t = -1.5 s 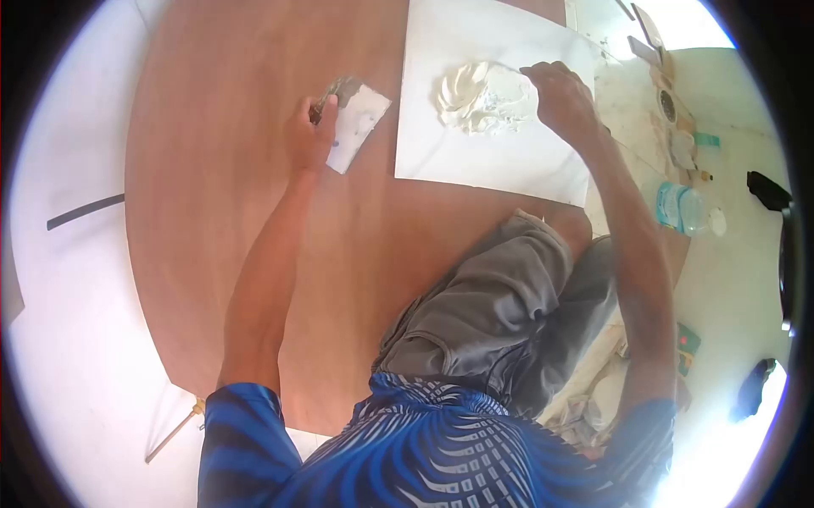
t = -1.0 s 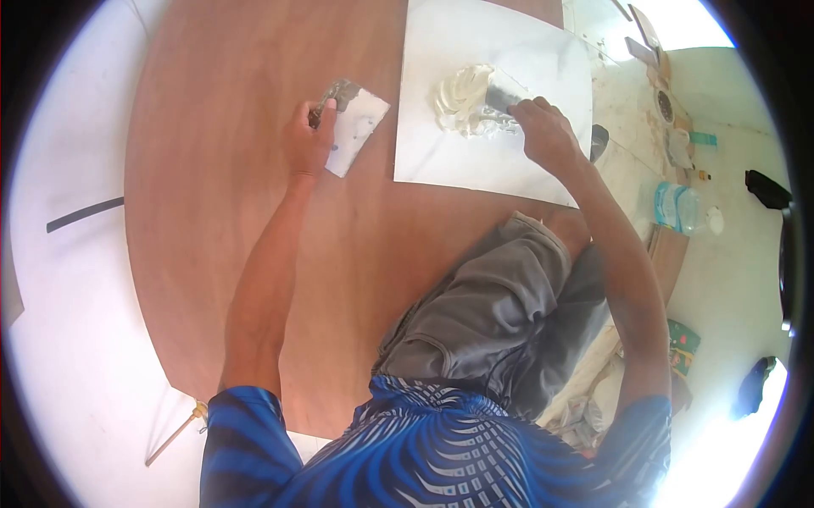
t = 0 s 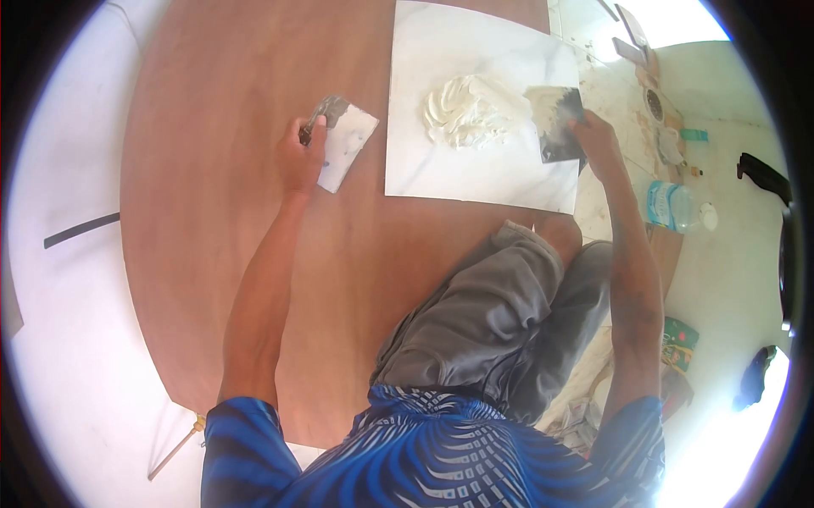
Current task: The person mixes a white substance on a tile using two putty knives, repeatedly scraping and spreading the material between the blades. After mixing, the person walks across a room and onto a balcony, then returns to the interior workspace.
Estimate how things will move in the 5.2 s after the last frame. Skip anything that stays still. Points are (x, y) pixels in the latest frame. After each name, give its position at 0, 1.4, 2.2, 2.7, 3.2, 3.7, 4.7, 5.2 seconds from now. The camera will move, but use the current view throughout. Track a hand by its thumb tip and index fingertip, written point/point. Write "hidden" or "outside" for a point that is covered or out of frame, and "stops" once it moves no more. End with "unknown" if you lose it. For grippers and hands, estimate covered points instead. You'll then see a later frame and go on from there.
putty-coated scraper blade: (342, 141) (342, 142) (340, 143) (341, 144) (339, 143) (342, 143) (414, 180) (363, 196)
dark steel scraper blade: (555, 123) (525, 91) (474, 141) (518, 176) (476, 114) (482, 103) (576, 178) (453, 256)
left hand: (323, 119)/(317, 131) (322, 120)/(316, 132) (322, 121)/(313, 133) (322, 121)/(315, 132) (322, 122)/(314, 134) (323, 122)/(314, 134) (399, 160)/(395, 162) (374, 166)/(395, 156)
right hand: (572, 120)/(569, 116) (538, 83)/(539, 85) (515, 148)/(499, 141) (532, 179)/(530, 178) (493, 117)/(498, 113) (504, 105)/(508, 102) (575, 230)/(590, 208) (491, 295)/(506, 286)

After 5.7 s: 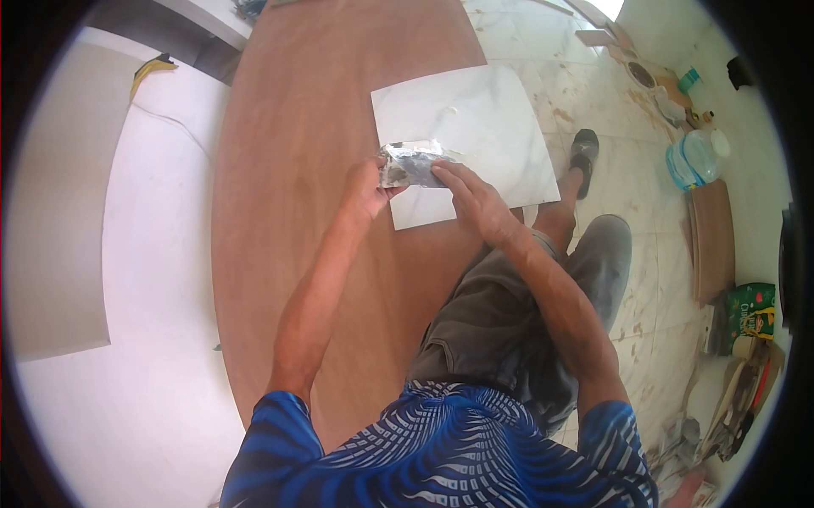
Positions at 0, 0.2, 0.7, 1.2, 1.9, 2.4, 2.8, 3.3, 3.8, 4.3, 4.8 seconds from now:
putty-coated scraper blade: (393, 168) (398, 165) (398, 153) (396, 146) (398, 160) (377, 166) (388, 180) (398, 174) (390, 160) (397, 171) (376, 145)
dark steel scraper blade: (422, 166) (433, 167) (447, 180) (434, 185) (426, 160) (439, 142) (450, 161) (444, 182) (477, 181) (395, 129) (461, 163)
left hand: (380, 160)/(392, 156) (379, 159)/(390, 155) (375, 150)/(385, 146) (384, 135)/(397, 135) (387, 147)/(396, 149) (359, 156)/(363, 152) (373, 172)/(377, 174) (389, 160)/(393, 163) (376, 154)/(382, 154) (383, 157)/(389, 161) (357, 141)/(362, 146)
right hand: (459, 195)/(438, 166) (464, 201)/(448, 172) (478, 201)/(466, 181) (465, 208)/(453, 187) (452, 184)/(444, 175) (460, 152)/(458, 148) (465, 157)/(460, 158) (454, 177)/(451, 182) (490, 185)/(483, 177) (439, 172)/(413, 133) (484, 196)/(473, 167)

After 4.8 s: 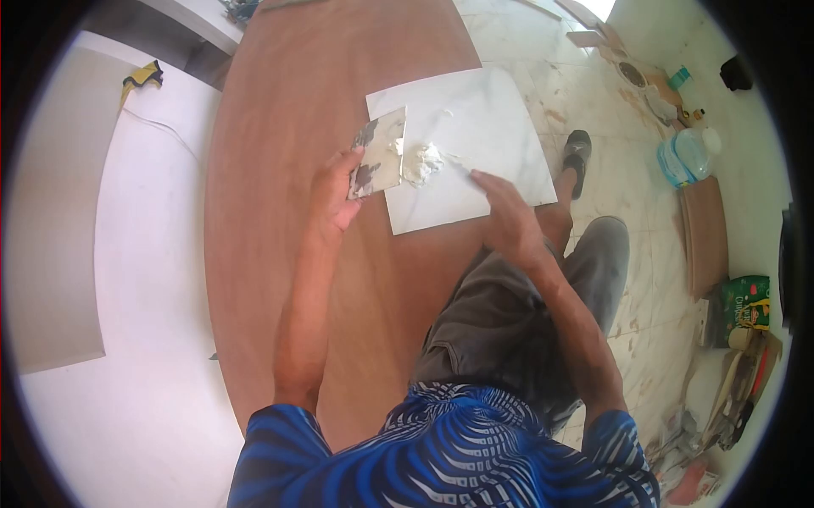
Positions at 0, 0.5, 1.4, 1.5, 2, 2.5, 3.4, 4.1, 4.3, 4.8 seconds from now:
putty-coated scraper blade: (378, 154) (393, 170) (399, 174) (402, 176) (402, 171) (424, 183) (433, 151) (417, 191) (426, 162) (406, 190)
dark steel scraper blade: (467, 171) (488, 169) (508, 156) (502, 156) (446, 212) (482, 198) (436, 190) (460, 183) (431, 211) (508, 193)
left hand: (358, 150)/(363, 155) (375, 166)/(380, 169) (383, 168)/(391, 170) (385, 172)/(394, 173) (385, 162)/(393, 162) (407, 178)/(412, 182) (412, 170)/(421, 170) (401, 184)/(407, 185) (406, 185)/(414, 180) (388, 184)/(395, 183)
right hand: (491, 205)/(480, 176) (506, 174)/(499, 154) (515, 179)/(505, 170) (515, 178)/(502, 170) (470, 232)/(458, 194) (477, 222)/(476, 184) (475, 218)/(442, 180) (499, 221)/(472, 174) (469, 237)/(435, 202) (527, 193)/(517, 189)

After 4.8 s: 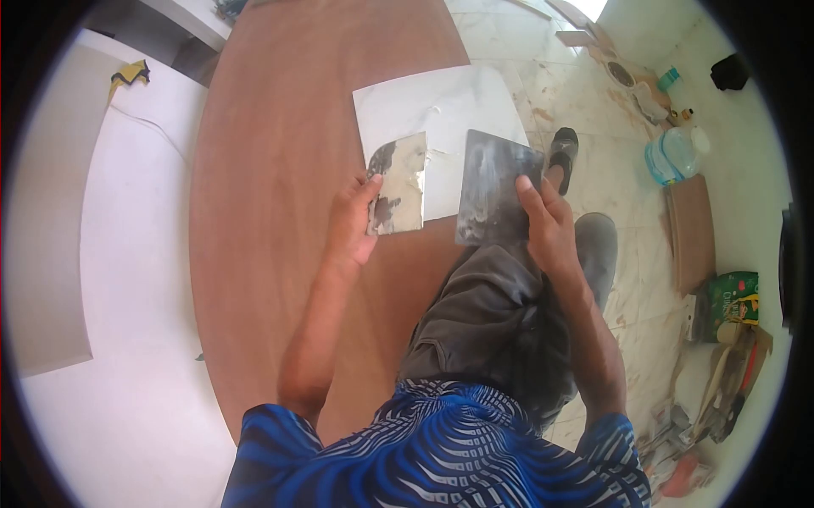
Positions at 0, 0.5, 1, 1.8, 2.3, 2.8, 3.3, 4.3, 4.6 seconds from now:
putty-coated scraper blade: (396, 184) (419, 219) (373, 170) (328, 174) (320, 208) stops
dark steel scraper blade: (499, 188) (460, 202) (476, 197) (484, 177) (418, 200) (386, 198) (385, 163) (447, 121) (451, 123)
left hand: (378, 178)/(384, 177) (413, 198)/(420, 197) (355, 167)/(362, 167) (309, 175)/(318, 173) (300, 207)/(306, 208) stops
right hand: (518, 187)/(508, 184) (473, 179)/(464, 198) (494, 196)/(486, 186) (491, 185)/(491, 182) (440, 220)/(432, 204) (390, 224)/(384, 210) (384, 183)/(384, 175) (453, 105)/(456, 116) (457, 106)/(456, 117)

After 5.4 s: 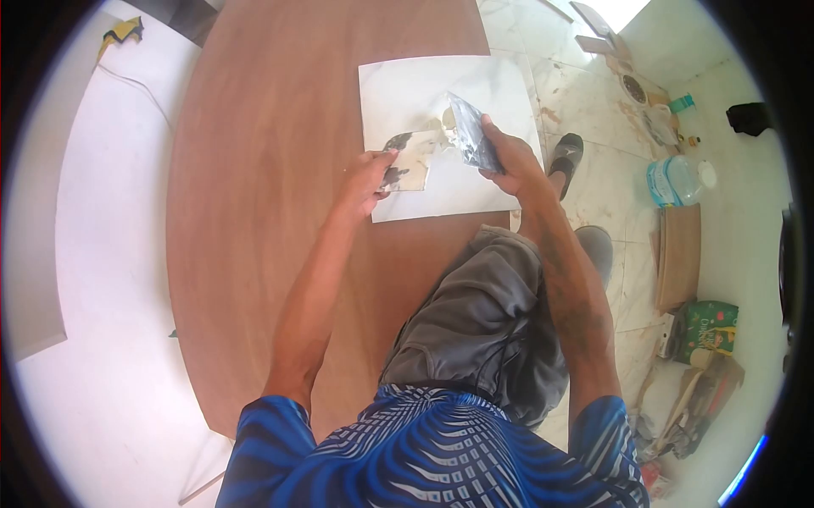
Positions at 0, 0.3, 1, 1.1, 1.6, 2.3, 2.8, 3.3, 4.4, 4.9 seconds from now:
putty-coated scraper blade: (407, 161) (424, 156) (424, 152) (428, 150) (412, 123) (415, 131) (409, 136) (390, 141) (362, 149) (357, 182)
dark steel scraper blade: (471, 133) (461, 141) (483, 189) (489, 199) (488, 201) (447, 151) (461, 130) (481, 131) (485, 174) (453, 218)
left hand: (396, 150)/(395, 161) (418, 147)/(417, 158) (419, 141)/(414, 146) (419, 139)/(412, 145) (398, 107)/(392, 104) (409, 109)/(399, 104) (399, 116)/(391, 107) (375, 124)/(368, 120) (344, 141)/(344, 147) (340, 175)/(343, 179)
right hand: (482, 125)/(481, 141) (470, 122)/(464, 146) (487, 166)/(478, 189) (493, 175)/(482, 198) (495, 209)/(499, 206) (467, 178)/(466, 177) (481, 142)/(479, 141) (496, 127)/(492, 132) (500, 187)/(503, 181) (470, 237)/(465, 226)

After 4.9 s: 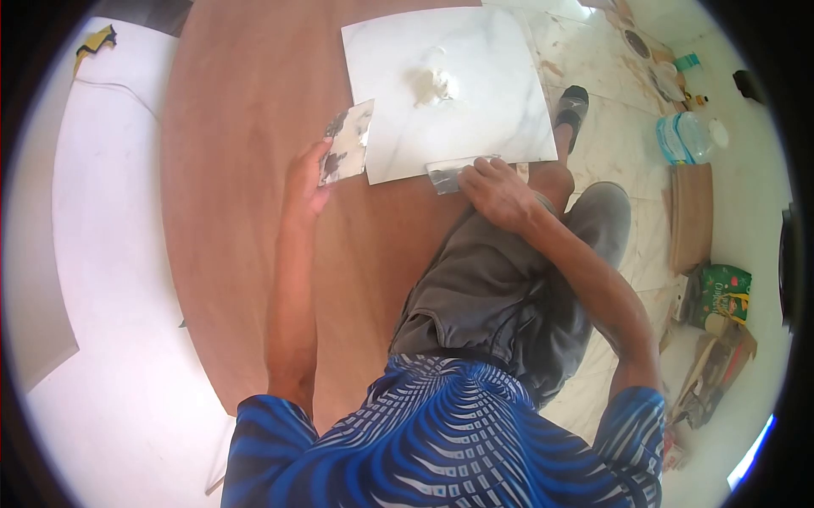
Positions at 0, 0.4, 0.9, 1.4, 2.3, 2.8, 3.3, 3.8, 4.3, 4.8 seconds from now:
dark steel scraper blade: (455, 174) (439, 155) (469, 142) (451, 110) (425, 104) (443, 83) (411, 115) (439, 188) (509, 58) (456, 31)
left hand: (328, 139)/(332, 143) (330, 141)/(338, 142) (323, 144)/(329, 147) (332, 145)/(337, 148) (329, 143)/(333, 149) (331, 141)/(337, 147) (341, 135)/(351, 141) (338, 135)/(341, 138) (332, 131)/(339, 135) (322, 136)/(326, 142)
right hand: (475, 194)/(468, 183) (451, 178)/(448, 170) (491, 158)/(482, 149) (476, 131)/(460, 114) (448, 119)/(444, 115) (461, 73)/(463, 85) (421, 94)/(418, 121) (443, 158)/(451, 174) (517, 47)/(522, 52) (461, 19)/(462, 18)

